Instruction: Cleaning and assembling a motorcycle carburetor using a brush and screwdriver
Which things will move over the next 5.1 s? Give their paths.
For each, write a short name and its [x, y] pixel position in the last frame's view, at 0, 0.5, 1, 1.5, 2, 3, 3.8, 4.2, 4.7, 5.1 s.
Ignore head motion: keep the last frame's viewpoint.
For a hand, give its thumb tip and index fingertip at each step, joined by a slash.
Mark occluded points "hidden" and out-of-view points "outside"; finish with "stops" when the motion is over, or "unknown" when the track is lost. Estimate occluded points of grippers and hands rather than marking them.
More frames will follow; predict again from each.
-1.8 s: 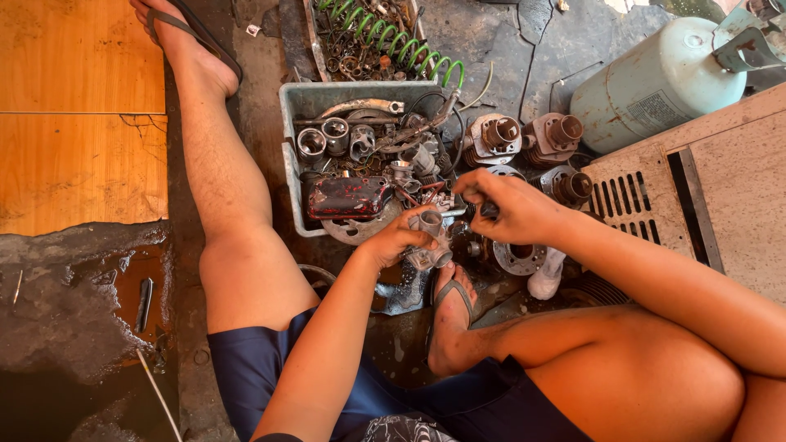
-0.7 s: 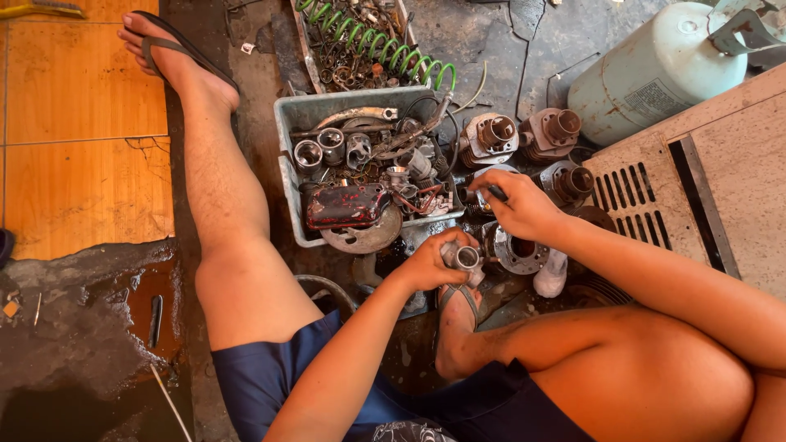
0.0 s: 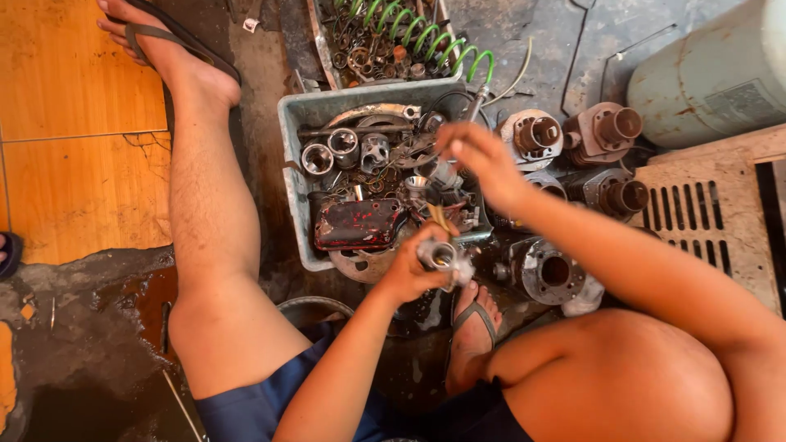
silver carburetor body with small brush: [443, 259] [389, 232] [413, 209] [410, 213] [395, 217] [393, 211] [391, 222] [379, 216] [385, 214] [389, 210]
air blow gun with green coiled hose: [452, 133] [444, 148] [523, 180] [529, 268] [526, 235] [494, 249] [472, 271] [472, 256] [471, 275] [464, 277]
left hand: [460, 279]/[448, 254] [384, 219]/[390, 217] [386, 195]/[412, 201] [416, 220]/[399, 211] [392, 217]/[384, 220] [392, 210]/[390, 215] [395, 219]/[395, 228] [391, 217]/[380, 224] [402, 222]/[381, 227] [404, 214]/[388, 222]
right hand: [451, 148]/[439, 137] [473, 146]/[470, 129] [519, 192]/[496, 153] [522, 250]/[491, 222] [553, 242]/[509, 233] [501, 262]/[486, 242] [456, 287]/[470, 270] [457, 270]/[472, 261] [451, 290]/[470, 275] [448, 293]/[464, 271]

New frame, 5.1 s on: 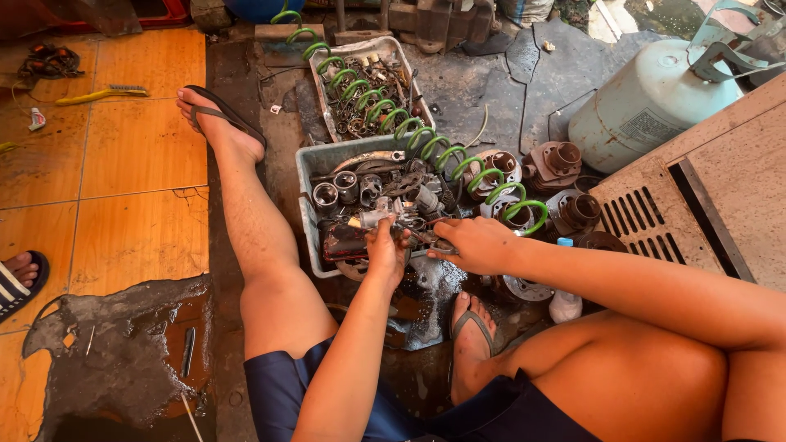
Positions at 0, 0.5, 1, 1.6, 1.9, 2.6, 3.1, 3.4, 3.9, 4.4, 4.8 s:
silver carburetor body with small brush: [382, 215] [387, 217] [388, 218] [393, 219] [395, 218] [408, 222] [409, 223] [405, 222] [387, 215] [380, 216] [380, 214]
air blow gun with green coiled hose: [441, 244] [436, 244] [439, 236] [444, 232] [440, 240] [449, 242] [449, 238] stops
left hand: [394, 216]/[382, 227] [399, 217]/[389, 226] [400, 225]/[381, 226] [406, 228]/[386, 227] [411, 234]/[388, 230] [408, 237]/[397, 227] [412, 239]/[399, 228] [411, 240]/[395, 229] [394, 226]/[380, 225] [387, 221]/[373, 226] [387, 222]/[374, 226]
right hand: [428, 252]/[440, 241] [428, 251]/[442, 240] [429, 243]/[443, 236] [434, 238]/[448, 232] [429, 249]/[446, 245] [432, 249]/[453, 248] [435, 248]/[456, 246] stops

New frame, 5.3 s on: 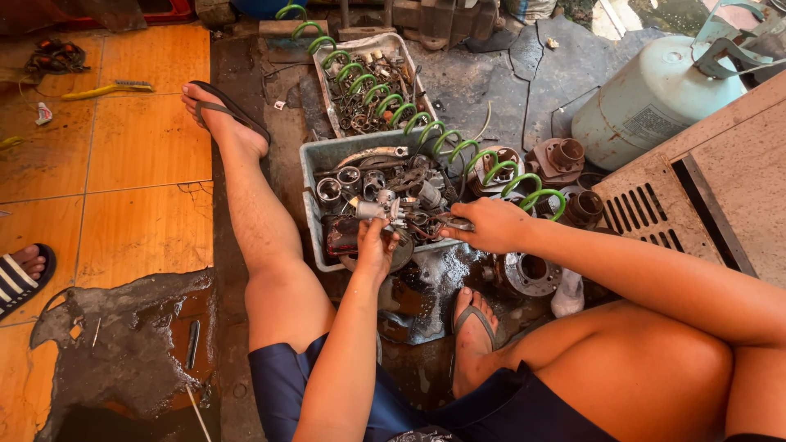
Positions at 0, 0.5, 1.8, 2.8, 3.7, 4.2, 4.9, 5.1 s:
silver carburetor body with small brush: [382, 210] [399, 215] [407, 222] [410, 225] [413, 224] [413, 223] [414, 231] [416, 240]
air blow gun with green coiled hose: [456, 221] [462, 206] [462, 211] [468, 206] [457, 228] [452, 230] [458, 213] [464, 209]
left hand: [388, 219]/[375, 221] [406, 233]/[383, 218] [407, 238]/[395, 226] [408, 242]/[396, 230] [409, 240]/[399, 224] [409, 240]/[400, 225] [409, 245]/[401, 232] [412, 251]/[406, 240]
right hand: [441, 230]/[459, 229] [443, 210]/[458, 215] [445, 215]/[466, 219] [450, 207]/[476, 216] [436, 236]/[461, 240] [434, 237]/[457, 241] [441, 217]/[464, 221] [446, 213]/[469, 219]

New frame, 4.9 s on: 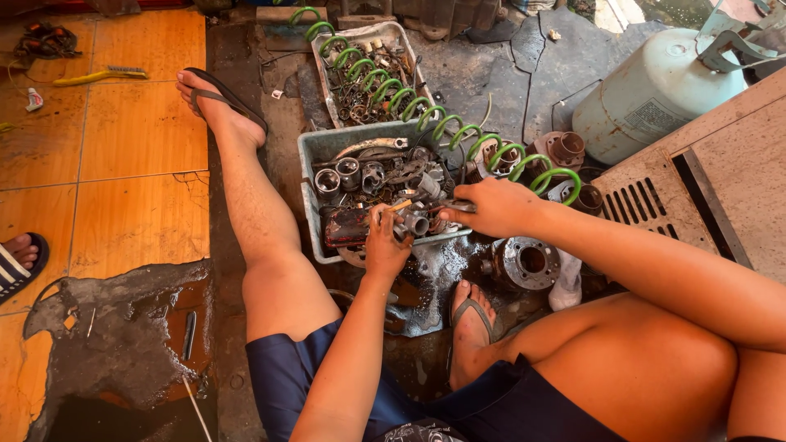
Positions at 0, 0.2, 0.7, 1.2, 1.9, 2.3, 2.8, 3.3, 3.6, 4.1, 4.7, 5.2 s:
silver carburetor body with small brush: [413, 223] [415, 232] [415, 229] [398, 208] [375, 205] [381, 207] [382, 210] [389, 211] [397, 212] [399, 214] [405, 217] [407, 217]
air blow gun with green coiled hose: [458, 205] [465, 202] [465, 207] [462, 207] [458, 213] [458, 219] [451, 226] [457, 217] [459, 212] [467, 212] stops
left hand: [408, 237]/[400, 224] [411, 244]/[405, 233] [413, 243]/[404, 233] [407, 226]/[383, 221] [372, 212]/[374, 214] [383, 213]/[386, 215] [391, 212]/[386, 219] [396, 215]/[388, 220] [405, 220]/[393, 215] [408, 222]/[384, 219] [415, 231]/[398, 214] [415, 232]/[398, 216]
right hand: [441, 209]/[464, 214] [446, 205]/[470, 212] [448, 214]/[472, 218] [444, 215]/[467, 218] [439, 221]/[462, 222] [439, 230]/[460, 228] [432, 236]/[456, 235] [438, 225]/[459, 228] [441, 218]/[465, 218] stops

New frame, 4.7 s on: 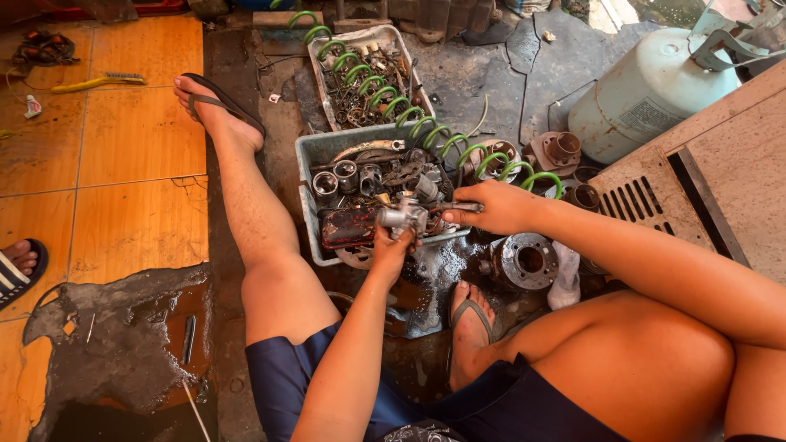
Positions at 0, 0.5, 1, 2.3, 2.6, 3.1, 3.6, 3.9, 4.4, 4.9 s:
silver carburetor body with small brush: [403, 216] [405, 216] [408, 218] [395, 221] [382, 217] [370, 212] [372, 211] [381, 215] stops
air blow gun with green coiled hose: [463, 206] [463, 211] [467, 202] [468, 209] [470, 204] [467, 205] [461, 213] [451, 234] [447, 238] [451, 243]
left hand: [413, 230]/[396, 214] [413, 232]/[396, 215] [417, 238]/[403, 216] [411, 236]/[390, 226] [397, 238]/[376, 219] [372, 235]/[379, 209] [376, 226]/[381, 212] [388, 215]/[392, 213] [386, 217]/[388, 216] [397, 219]/[399, 216]
right hand: [442, 212]/[463, 215] [444, 217]/[467, 217] [445, 207]/[463, 212] [448, 215]/[470, 216] [449, 209]/[470, 216] [445, 208]/[462, 214] [441, 223]/[456, 225] [432, 246]/[448, 241] [431, 254]/[451, 248] [435, 258]/[450, 252]

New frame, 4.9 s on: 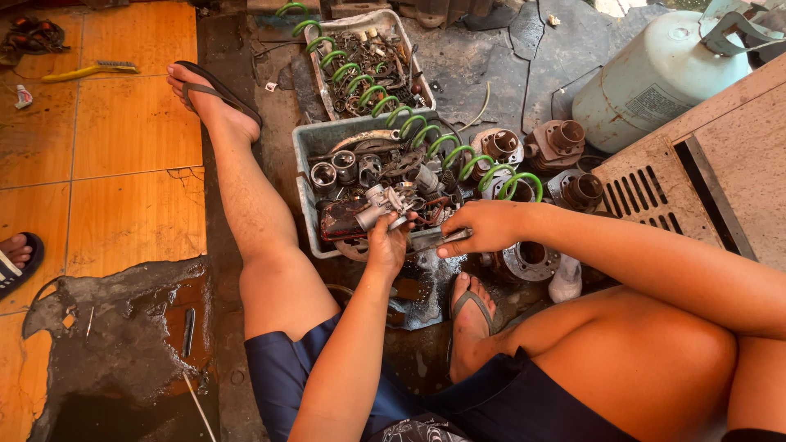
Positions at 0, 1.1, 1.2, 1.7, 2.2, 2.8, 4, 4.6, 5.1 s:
air blow gun with green coiled hose: [452, 237] [451, 248] [451, 246] [455, 241] [458, 226] [457, 210] [447, 227] [456, 208] [456, 206]
right hand: [435, 252]/[451, 247] [439, 266]/[445, 262] [437, 267]/[444, 263] [436, 261]/[456, 250] [438, 235]/[465, 227] [438, 222]/[463, 213] [430, 240]/[455, 234] [436, 220]/[461, 218] [436, 212]/[463, 211]

